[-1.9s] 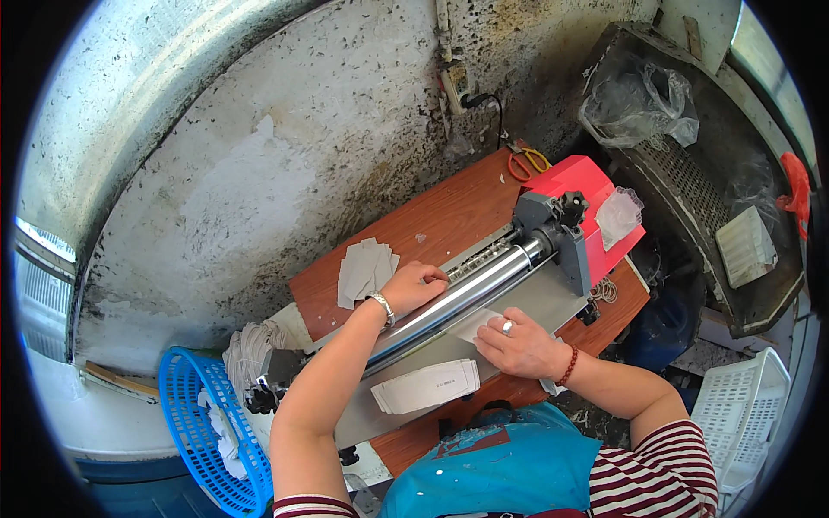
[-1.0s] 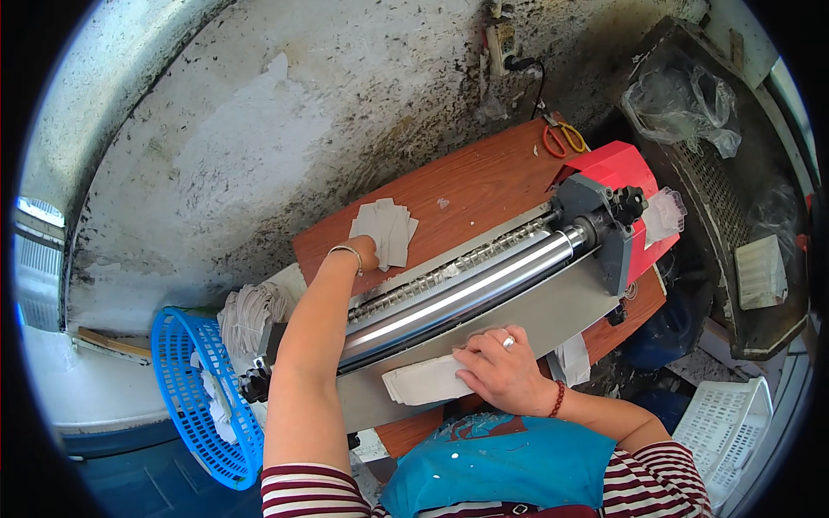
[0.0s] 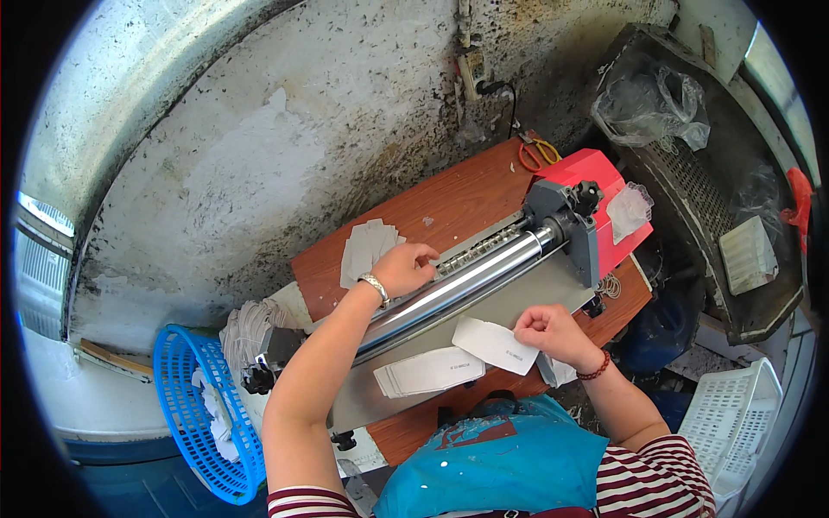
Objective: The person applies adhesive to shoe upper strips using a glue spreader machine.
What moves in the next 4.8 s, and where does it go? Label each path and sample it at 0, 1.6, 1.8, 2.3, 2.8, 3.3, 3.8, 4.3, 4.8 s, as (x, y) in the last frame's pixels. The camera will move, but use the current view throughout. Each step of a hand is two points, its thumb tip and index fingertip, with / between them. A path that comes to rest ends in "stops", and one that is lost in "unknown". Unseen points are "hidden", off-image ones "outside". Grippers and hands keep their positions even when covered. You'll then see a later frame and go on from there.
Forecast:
pale shoe upper strip: (495, 344) (479, 326) (477, 311) (356, 216) (370, 246) stops
pale shoe upper strip: hidden (436, 370) (436, 370) (436, 369) (488, 335) (483, 335) (498, 331) (506, 320) (503, 311)
left hand: (430, 270)/(436, 257) (434, 268)/(435, 261) (435, 278)/(438, 270) (355, 231)/(357, 225) (387, 257)/(387, 253) (430, 277)/(433, 268) (441, 274)/(446, 265) (447, 271)/(451, 264) (456, 270)/(452, 267)
right hand: (516, 332)/(518, 335) (503, 325)/(504, 324) (502, 328)/(497, 316) (479, 359)/(476, 350) (525, 324)/(524, 328) (523, 333)/(520, 327) (532, 322)/(532, 321) (541, 306)/(541, 309) (536, 310)/(538, 298)

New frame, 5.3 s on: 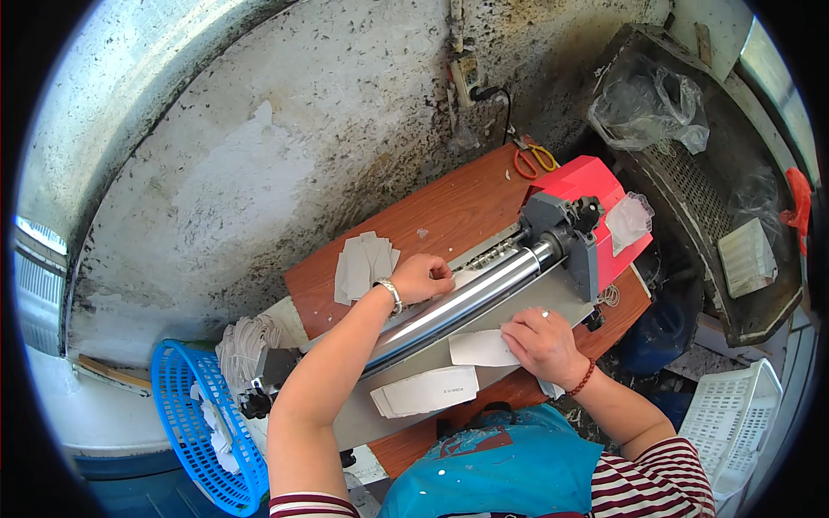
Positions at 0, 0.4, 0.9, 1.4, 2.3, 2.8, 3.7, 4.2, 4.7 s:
pale shoe upper strip: (462, 276) (361, 220) (366, 260) (363, 263) hidden hidden hidden hidden hidden
pale shoe upper strip: (490, 348) (490, 350) (486, 344) (453, 277) (367, 264) hidden hidden hidden hidden
pale shoe upper strip: (430, 388) (430, 388) (430, 388) (432, 389) (487, 357) (438, 273) (362, 261) stops
pale shoe upper strip: hidden hidden hidden hidden (431, 393) (431, 391) (483, 345) (486, 346) (449, 290)
left hand: (451, 282)/(447, 279) (357, 237)/(356, 231) (373, 275)/(372, 270) (434, 285)/(435, 276) (373, 278)/(373, 270) (419, 270)/(421, 265) (438, 294)/(437, 289) stops
right hand: (512, 339)/(512, 332) (518, 351)/(518, 334) (515, 362)/(514, 351) (476, 374)/(473, 359) (519, 351)/(519, 351) (472, 375)/(472, 358) (514, 331)/(510, 327) (525, 334)/(514, 327) (519, 336)/(507, 330)

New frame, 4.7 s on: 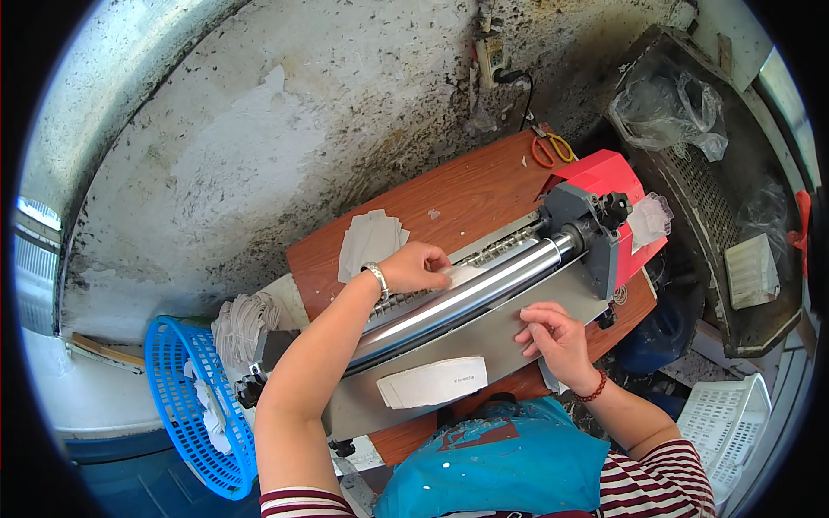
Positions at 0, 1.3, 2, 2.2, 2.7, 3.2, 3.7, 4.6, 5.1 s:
pale shoe upper strip: (461, 275) (370, 232) hidden hidden hidden hidden hidden hidden hidden
pale shoe upper strip: (437, 381) (499, 329) (364, 227) (369, 243) (371, 241) (367, 239) (367, 239) hidden hidden
pale shoe upper strip: hidden (429, 381) (429, 381) (429, 381) (427, 381) (483, 358) (491, 343) (373, 196) (371, 242)
pale shoe upper strip: hidden hidden hidden hidden hidden (426, 382) (426, 382) (426, 382) (470, 371)
left hand: (448, 280)/(446, 272) (425, 263)/(423, 258) (361, 245)/(363, 234) (372, 269)/(373, 252) (373, 261)/(374, 249) (421, 260)/(424, 249) (443, 277)/(441, 273) (367, 220)/(364, 212) (371, 262)/(371, 251)
right hand: (532, 328)/(520, 320) (534, 325)/(527, 323) (466, 377)/(460, 363) (464, 375)/(456, 361) (468, 373)/(460, 365) (512, 353)/(510, 350) (512, 362)/(508, 343) (461, 376)/(459, 362) (503, 359)/(505, 360)

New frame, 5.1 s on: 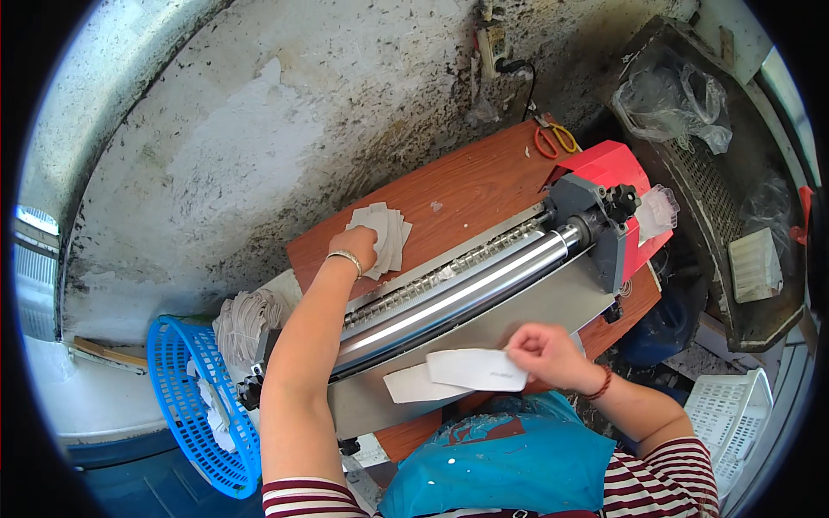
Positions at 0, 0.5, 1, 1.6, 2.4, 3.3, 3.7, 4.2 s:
pale shoe upper strip: (477, 369) (460, 267) (358, 234) (373, 230) (373, 230) hidden hidden hidden
pale shoe upper strip: (422, 383) (422, 383) (433, 381) (494, 346) (494, 315) (365, 237) (370, 232) (370, 232)
pale shoe upper strip: hidden hidden hidden (436, 378) (436, 378) (433, 376) (499, 344) (501, 340)
left hand: (374, 256)/(374, 245) (443, 261)/(442, 256) (352, 244)/(352, 233) (403, 257)/(405, 251) (444, 281)/(442, 270) (366, 258)/(364, 248) (420, 251)/(421, 242) (452, 276)/(449, 268)
right hand: (510, 355)/(512, 356) (508, 349)/(509, 335) (474, 370)/(468, 361) (533, 342)/(530, 330) (493, 345)/(493, 335) (473, 370)/(464, 360) (534, 325)/(524, 320) (522, 357)/(521, 344)

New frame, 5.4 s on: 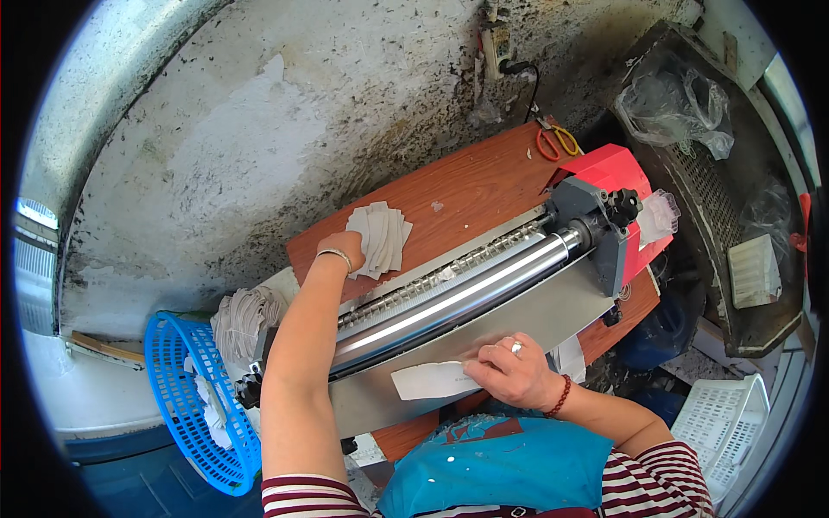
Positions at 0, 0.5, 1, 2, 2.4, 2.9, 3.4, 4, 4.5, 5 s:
pale shoe upper strip: (438, 379) (448, 376) (492, 330) (365, 236) (374, 227) hidden hidden hidden hidden hidden
pale shoe upper strip: hidden hidden (451, 372) (469, 357) (461, 342) (402, 233) (374, 234) stops
stack of pale shoe upper strips: (569, 359) (569, 359) (569, 359) (569, 359) (569, 359) (569, 359) (569, 359) (571, 366) (560, 411) (435, 423)
left hand: (360, 259)/(358, 243) (390, 252)/(392, 236) (445, 270)/(446, 265) (362, 254)/(359, 243) (427, 279)/(426, 277) (383, 241)/(385, 232) (366, 255)/(372, 244) (379, 239)/(386, 222) (337, 297)/(344, 275) (345, 315)/(351, 295)
right hand: (485, 372)/(475, 362) (488, 383)/(480, 375) (511, 346)/(507, 337) (508, 375)/(499, 361) (495, 362)/(489, 351) (513, 385)/(513, 378) (579, 358)/(581, 352) (563, 357)/(574, 341) (558, 389)/(565, 376) (452, 389)/(449, 371)

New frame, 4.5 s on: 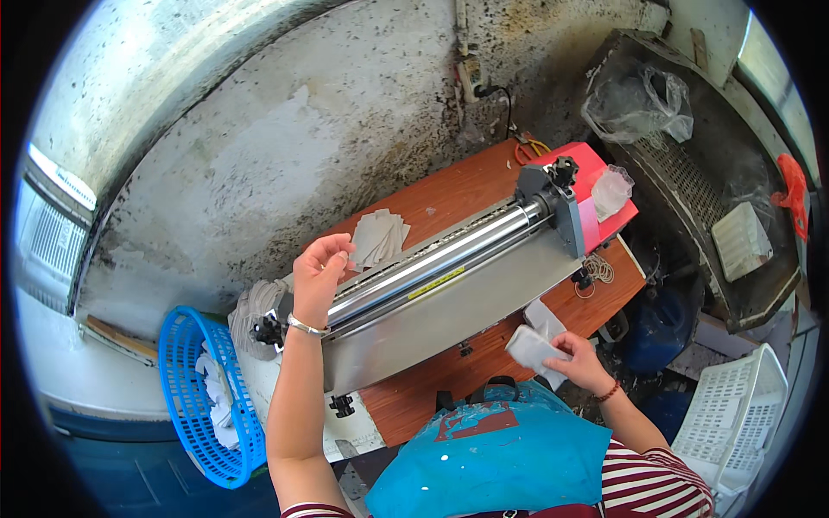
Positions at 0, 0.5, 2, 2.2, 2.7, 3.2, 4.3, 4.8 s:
stack of pale shoe upper strips: (538, 354) (418, 351) (432, 345) stops
pale shoe upper strip: hidden hidden (470, 297) (465, 295) (465, 292) (466, 293) (475, 275) (411, 220)
left hand: (344, 252)/(350, 237) (349, 266)/(355, 251) (436, 250)/(432, 248) (437, 251)/(434, 250) (435, 252)/(434, 251) (434, 254)/(435, 252) (435, 255)/(433, 252) (397, 224)/(396, 220)
right hand: (546, 358)/(552, 347) (440, 344)/(437, 327) (483, 299)/(486, 287) (483, 320)/(481, 306) (480, 309)/(476, 301) (493, 320)/(487, 305) (479, 300)/(470, 291) (488, 318)/(482, 309)

